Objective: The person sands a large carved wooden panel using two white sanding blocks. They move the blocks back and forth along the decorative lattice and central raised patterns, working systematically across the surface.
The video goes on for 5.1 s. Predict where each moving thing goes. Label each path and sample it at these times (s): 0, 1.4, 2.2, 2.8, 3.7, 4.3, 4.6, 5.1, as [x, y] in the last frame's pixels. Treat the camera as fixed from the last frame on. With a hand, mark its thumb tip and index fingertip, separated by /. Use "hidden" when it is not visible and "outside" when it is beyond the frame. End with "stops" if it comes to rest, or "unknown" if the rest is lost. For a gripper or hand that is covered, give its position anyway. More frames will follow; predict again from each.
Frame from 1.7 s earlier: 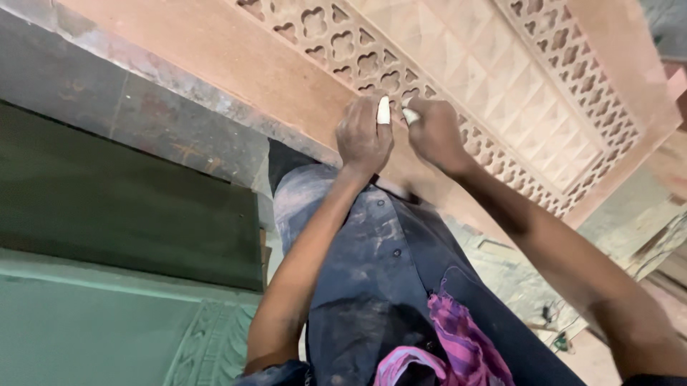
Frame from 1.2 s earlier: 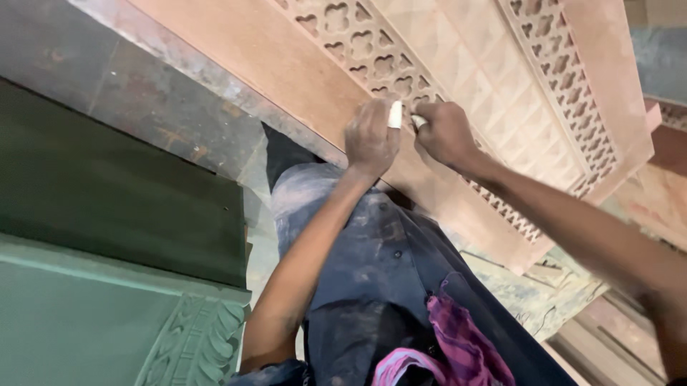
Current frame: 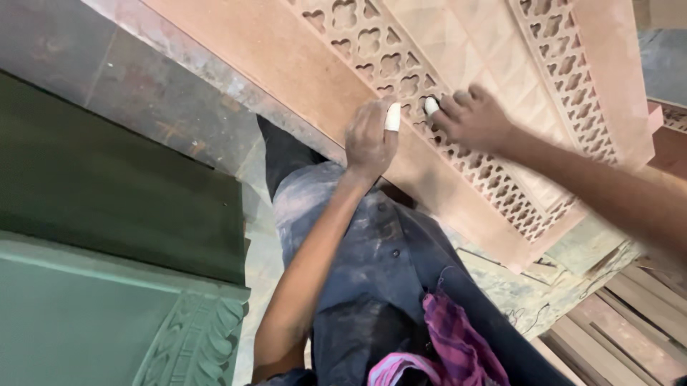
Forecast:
small folded gray sandpaper piece: [428, 107] hidden hidden [436, 118] [439, 135] [452, 156] [430, 155] [425, 156]
left hand: [395, 113]/[396, 96] [398, 113]/[395, 105] [406, 127]/[401, 113] [398, 111]/[394, 104] [400, 116]/[398, 106] [424, 112]/[428, 101] [428, 104]/[440, 90] [423, 113]/[440, 91]
right hand: [444, 117]/[435, 103] [434, 134]/[429, 134] [435, 132]/[433, 135] [445, 140]/[438, 128] [449, 148]/[445, 132] [466, 158]/[452, 155] [439, 154]/[433, 149] [437, 156]/[433, 151]

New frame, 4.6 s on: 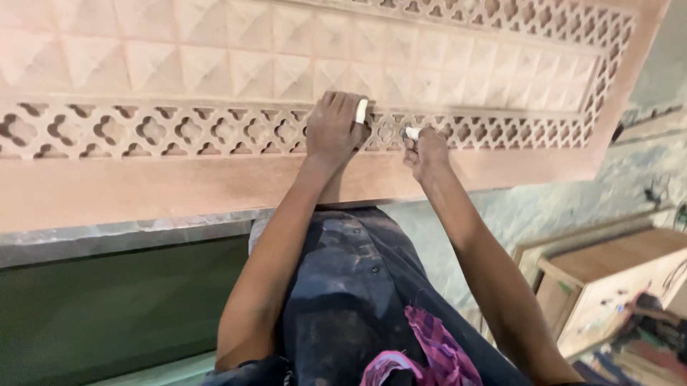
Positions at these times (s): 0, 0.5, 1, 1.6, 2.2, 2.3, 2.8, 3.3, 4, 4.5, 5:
small folded gray sandpaper piece: [407, 135] [402, 139] [394, 138] [402, 135] [411, 133] [413, 136] stops
left hand: [357, 115]/[357, 99] [361, 121]/[361, 97] [355, 125]/[355, 95] [356, 126]/[356, 100] [351, 128]/[348, 100] [350, 127]/[346, 101] [353, 130]/[351, 99] [356, 129]/[353, 101] [358, 129]/[355, 99] [360, 130]/[358, 106] [360, 135]/[357, 103]
right hand: [415, 128]/[406, 128] [414, 132]/[406, 131] [407, 137]/[400, 135] [401, 130]/[398, 132] [419, 152]/[412, 136] [421, 154]/[411, 136] [428, 153]/[420, 142] [420, 159]/[413, 145] [426, 142]/[419, 144] [427, 143]/[418, 142] [429, 136]/[418, 142]

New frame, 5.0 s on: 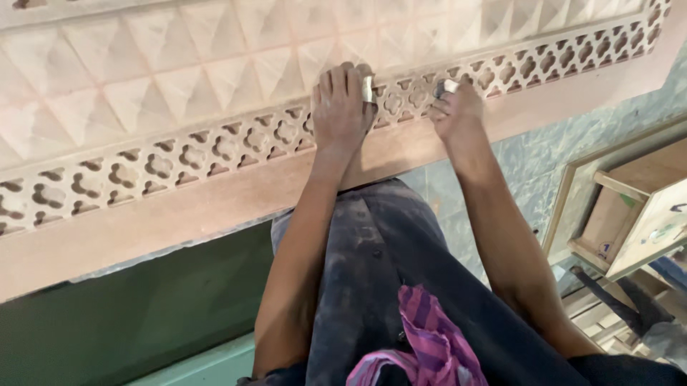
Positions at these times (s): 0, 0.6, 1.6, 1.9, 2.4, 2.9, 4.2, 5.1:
small folded gray sandpaper piece: [440, 88] [442, 81] [417, 77] [483, 37] hidden hidden [344, 78] [378, 119]
left hand: [367, 106]/[355, 73] [360, 95]/[347, 72] [390, 91]/[348, 82] [418, 96]/[401, 70] [410, 128]/[396, 113] [408, 134]/[392, 126] [392, 153]/[378, 150] [387, 137]/[378, 118]
right hand: [457, 81]/[443, 91] [452, 100]/[438, 89] [429, 77]/[407, 71] [496, 40]/[477, 42] [432, 76]/[417, 66] [438, 80]/[411, 80] [362, 76]/[344, 74] [392, 117]/[380, 112]

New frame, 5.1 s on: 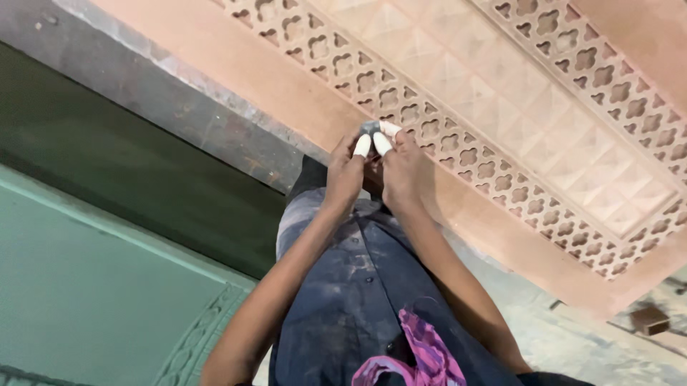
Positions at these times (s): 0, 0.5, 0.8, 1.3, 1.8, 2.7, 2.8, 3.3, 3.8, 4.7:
small folded gray sandpaper piece: [369, 129] [365, 112] [363, 102] [359, 86] [366, 100] [369, 100] [366, 91] [362, 99] hidden hidden
left hand: [363, 149]/[370, 130] [349, 120]/[360, 102] [340, 118]/[358, 101] [340, 94]/[366, 89] [338, 118]/[358, 104] [349, 98]/[366, 91] [340, 93]/[365, 87] [345, 93]/[366, 91] [357, 93]/[375, 91] [364, 100]/[383, 93]
right hand: [380, 134]/[376, 123] [407, 150]/[415, 134] [425, 154]/[435, 140] [422, 151]/[432, 143] [420, 149]/[435, 140] [422, 149]/[440, 145] [423, 149]/[439, 146] [426, 150]/[442, 146] [426, 152]/[445, 145] [433, 154]/[453, 149]

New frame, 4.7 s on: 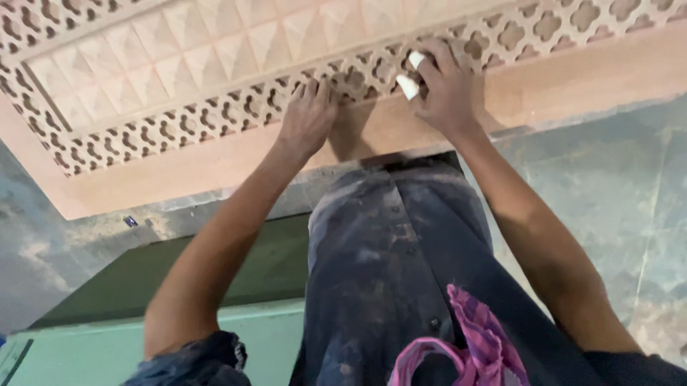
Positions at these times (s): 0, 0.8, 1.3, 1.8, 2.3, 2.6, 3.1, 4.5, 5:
small folded gray sandpaper piece: hidden [324, 115] [348, 116] [385, 123] [380, 127] [383, 127] [384, 125] [395, 119] [411, 133]
left hand: [322, 102]/[328, 82] [317, 132]/[318, 110] [341, 134]/[339, 107] [373, 132]/[370, 122] [371, 135]/[367, 130] [379, 134]/[373, 129] [384, 135]/[387, 118] [378, 128]/[382, 119] [391, 145]/[397, 138]
right hand: [400, 82]/[410, 60] [424, 79]/[415, 63] [435, 85]/[434, 81] [426, 108]/[431, 107] [444, 105]/[438, 102] [437, 103]/[438, 98] [401, 129]/[390, 116] [412, 125]/[399, 112] [431, 139]/[407, 126]

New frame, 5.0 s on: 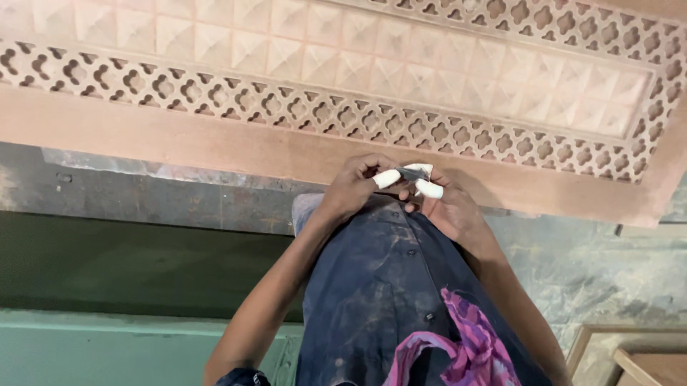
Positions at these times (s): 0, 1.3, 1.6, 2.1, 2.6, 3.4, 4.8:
small folded gray sandpaper piece: [412, 174] [425, 133] [425, 122] [424, 128] [419, 122] [408, 126] [419, 125]
left hand: [393, 177]/[400, 173] [373, 146]/[379, 128] [372, 131]/[363, 105] [368, 135]/[359, 106] [369, 134]/[360, 106] [369, 135]/[360, 106] [371, 131]/[366, 106]
right hand: [429, 183]/[409, 168] [429, 146]/[423, 133] [435, 138]/[419, 128] [427, 138]/[413, 120] [434, 123]/[427, 117] [414, 133]/[413, 126] [422, 127]/[421, 125]

